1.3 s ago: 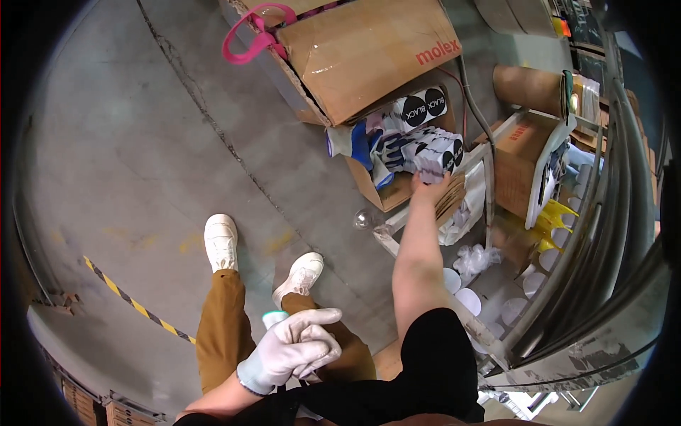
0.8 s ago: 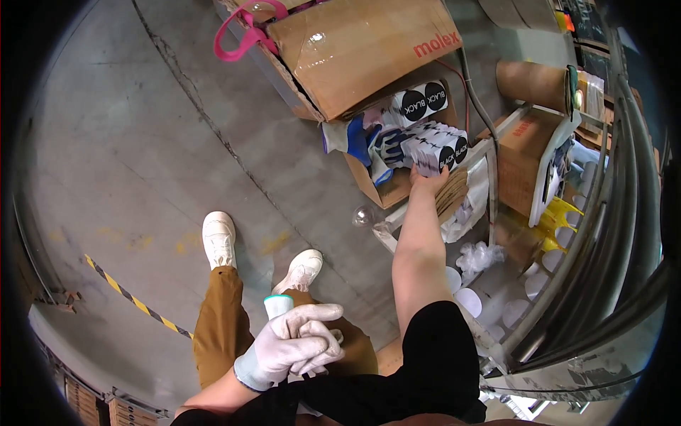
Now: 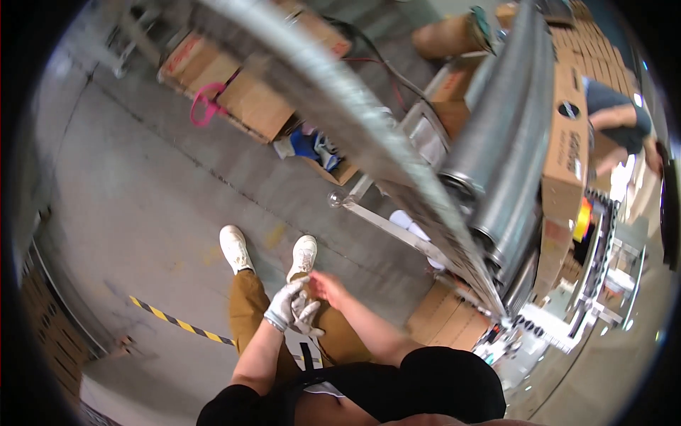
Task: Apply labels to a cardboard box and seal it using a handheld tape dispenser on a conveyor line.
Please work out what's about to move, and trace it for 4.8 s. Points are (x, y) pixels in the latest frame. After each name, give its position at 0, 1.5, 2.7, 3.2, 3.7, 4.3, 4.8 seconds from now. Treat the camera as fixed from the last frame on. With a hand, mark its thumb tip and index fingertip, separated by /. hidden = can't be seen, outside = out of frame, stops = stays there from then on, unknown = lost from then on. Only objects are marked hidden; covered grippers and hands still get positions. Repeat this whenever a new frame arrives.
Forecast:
spare white work glove with green cuff: (305, 314) (487, 368) (496, 370) (498, 362) (483, 367) (473, 385) (470, 390)
left hand: (298, 283)/(306, 280) (503, 359)/(494, 358) (503, 367)/(498, 369) (507, 356)/(501, 358) (492, 358)/(488, 358) (484, 378)/(481, 374) (479, 383)/(477, 381)
right hand: (315, 271)/(310, 275) (410, 382)/(403, 381) (409, 375)/(406, 376) (450, 373)/(447, 373) (473, 359)/(472, 359) (473, 357)/(469, 355) (479, 364)/(478, 358)

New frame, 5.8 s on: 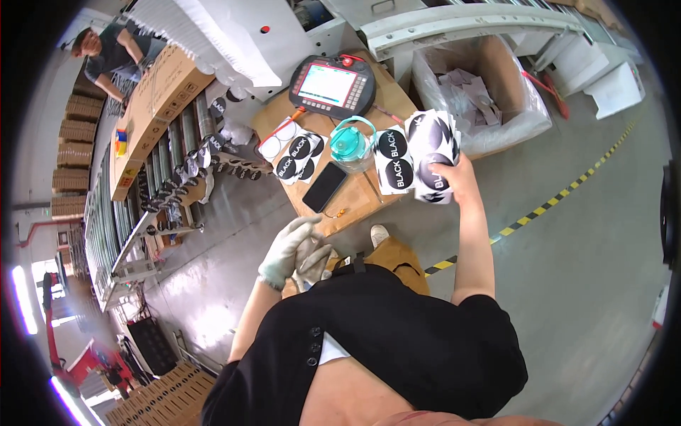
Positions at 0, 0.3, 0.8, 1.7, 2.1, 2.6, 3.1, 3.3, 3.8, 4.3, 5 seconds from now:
stack of round BLACK label sheets: (433, 155) (334, 188) (249, 272) (248, 313) (195, 290) (175, 302) (168, 325) (170, 320) (137, 282) (114, 279) (115, 291)
spare white work glove with green cuff: (312, 261) (314, 230) (256, 293) (264, 335) (247, 333) (225, 345) (186, 369) (181, 364) (173, 304) (141, 292) (133, 302)
left hand: (306, 224)/(318, 218) (328, 193)/(337, 180) (233, 263)/(260, 240) (233, 298)/(244, 293) (195, 301)/(186, 276) (202, 322)/(173, 298) (132, 349)/(135, 332) (143, 339)/(144, 325) (141, 296)/(146, 282) (116, 294)/(120, 277) (118, 289)/(120, 284)
right hand: (431, 168)/(434, 151) (336, 209)/(338, 180) (230, 248)/(215, 206) (202, 285)/(192, 272) (261, 268)/(229, 259) (212, 302)/(189, 282) (187, 316)/(173, 295) (185, 306)/(175, 290) (145, 269)/(144, 258) (100, 255)/(108, 260) (111, 291)/(111, 284)

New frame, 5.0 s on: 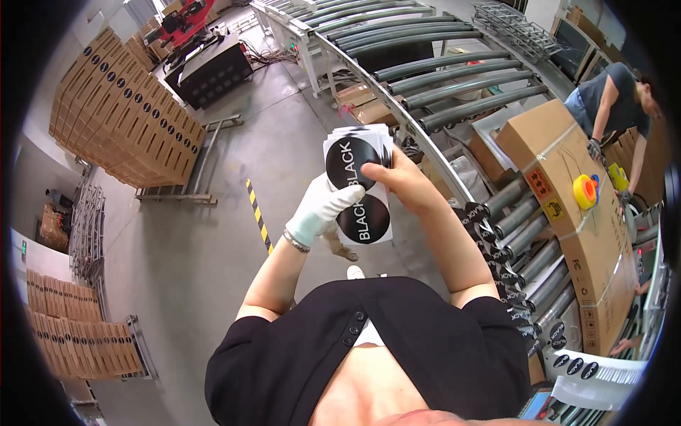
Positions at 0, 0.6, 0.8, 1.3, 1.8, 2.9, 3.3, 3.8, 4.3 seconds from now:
stack of round BLACK label sheets: (359, 184) (345, 121) (339, 110) (327, 60) (313, 28) (371, 119) (398, 123) stops
spare white work glove with green cuff: (339, 245) (303, 128) (297, 107) (303, 90) (295, 72) (339, 147) (346, 150) (348, 151) (336, 159)
left hand: (362, 189)/(363, 173) (310, 106)/(315, 109) (321, 99)/(323, 99) (306, 71)/(311, 71) (312, 55)/(316, 48) (340, 142)/(344, 146) (345, 152)/(348, 151) (346, 153)/(350, 152) (336, 157)/(340, 158)
right hand: (357, 171)/(360, 142) (332, 110)/(334, 99) (324, 104)/(324, 95) (366, 63)/(351, 62) (333, 45)/(340, 43) (388, 136)/(389, 138) (416, 132)/(417, 133) (414, 136)/(418, 139) (392, 155)/(397, 159)

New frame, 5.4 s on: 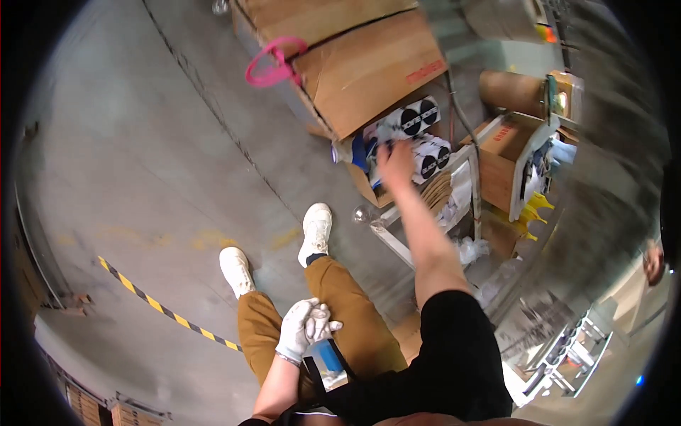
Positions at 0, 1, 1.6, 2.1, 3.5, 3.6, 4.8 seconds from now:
spare white work glove with green cuff: (320, 323) hidden (645, 223) (652, 232) (646, 174) stops
blue and orange tape dispenser with yellow roll: hidden hidden (644, 273) (603, 341) (611, 323) (611, 312) (600, 321)
right hand: (381, 151)/(396, 145) (521, 350)/(520, 340) (618, 301)/(615, 282) (601, 332)/(602, 326) (591, 313)/(589, 302) (590, 301)/(587, 293) (582, 307)/(577, 302)

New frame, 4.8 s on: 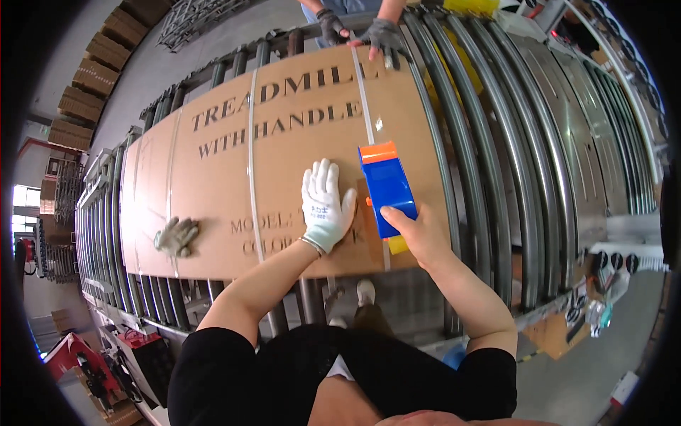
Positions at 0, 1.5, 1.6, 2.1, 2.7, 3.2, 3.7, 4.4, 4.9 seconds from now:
spare white work glove with green cuff: (177, 236) (177, 236) (177, 236) (177, 236) (179, 245) (455, 250) (446, 256) (304, 215) (275, 209)
blue and orange tape dispenser with yellow roll: (386, 189) hidden hidden hidden outside stops
single round BLACK sticker: hidden hidden hidden hidden hidden (429, 355) (443, 366) (374, 170) (307, 134)
left hand: (349, 186)/(334, 161) (343, 231)/(339, 202) (343, 232)/(341, 203) (338, 223)/(335, 197) (201, 239)/(197, 234) (435, 278)/(446, 273) (426, 279)/(428, 278) (314, 254)/(319, 249) (290, 247)/(291, 242)
right hand: (385, 206)/(382, 207) (355, 211)/(362, 199) (362, 212)/(370, 203) (365, 243)/(372, 236) (446, 346)/(445, 343) (442, 360)/(430, 362) (441, 373)/(436, 374) (379, 167)/(379, 164) (311, 129)/(312, 127)

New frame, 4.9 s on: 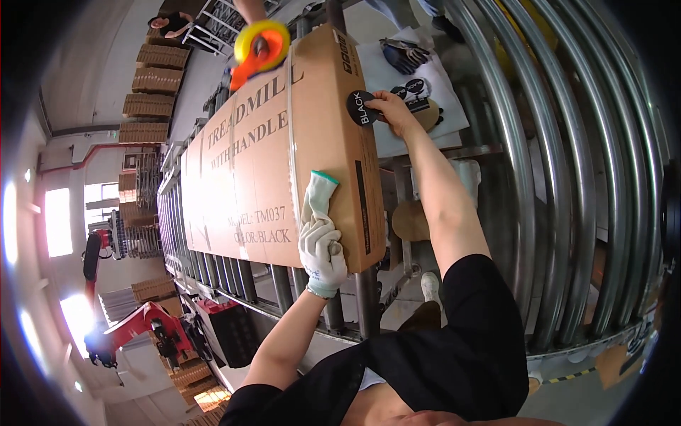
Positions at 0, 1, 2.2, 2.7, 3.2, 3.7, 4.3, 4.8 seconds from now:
spare white work glove with green cuff: (318, 199) (288, 199) (257, 256) (479, 411) outside outside (588, 406) hidden
long cardboard treadmill box: (277, 160) (245, 177) (202, 222) (202, 222) (202, 222) (202, 222) hidden hidden
left hand: (335, 240)/(336, 234) (310, 234)/(308, 229) (276, 254)/(274, 250) (478, 404)/(492, 395) outside (573, 412)/(575, 408) (612, 387)/(612, 381) unknown
right hand: (365, 102)/(367, 99) (319, 111)/(336, 91) (391, 322)/(394, 311) (465, 390)/(492, 372) (509, 425)/(511, 422) (536, 415)/(543, 407) (584, 394)/(589, 386) unknown

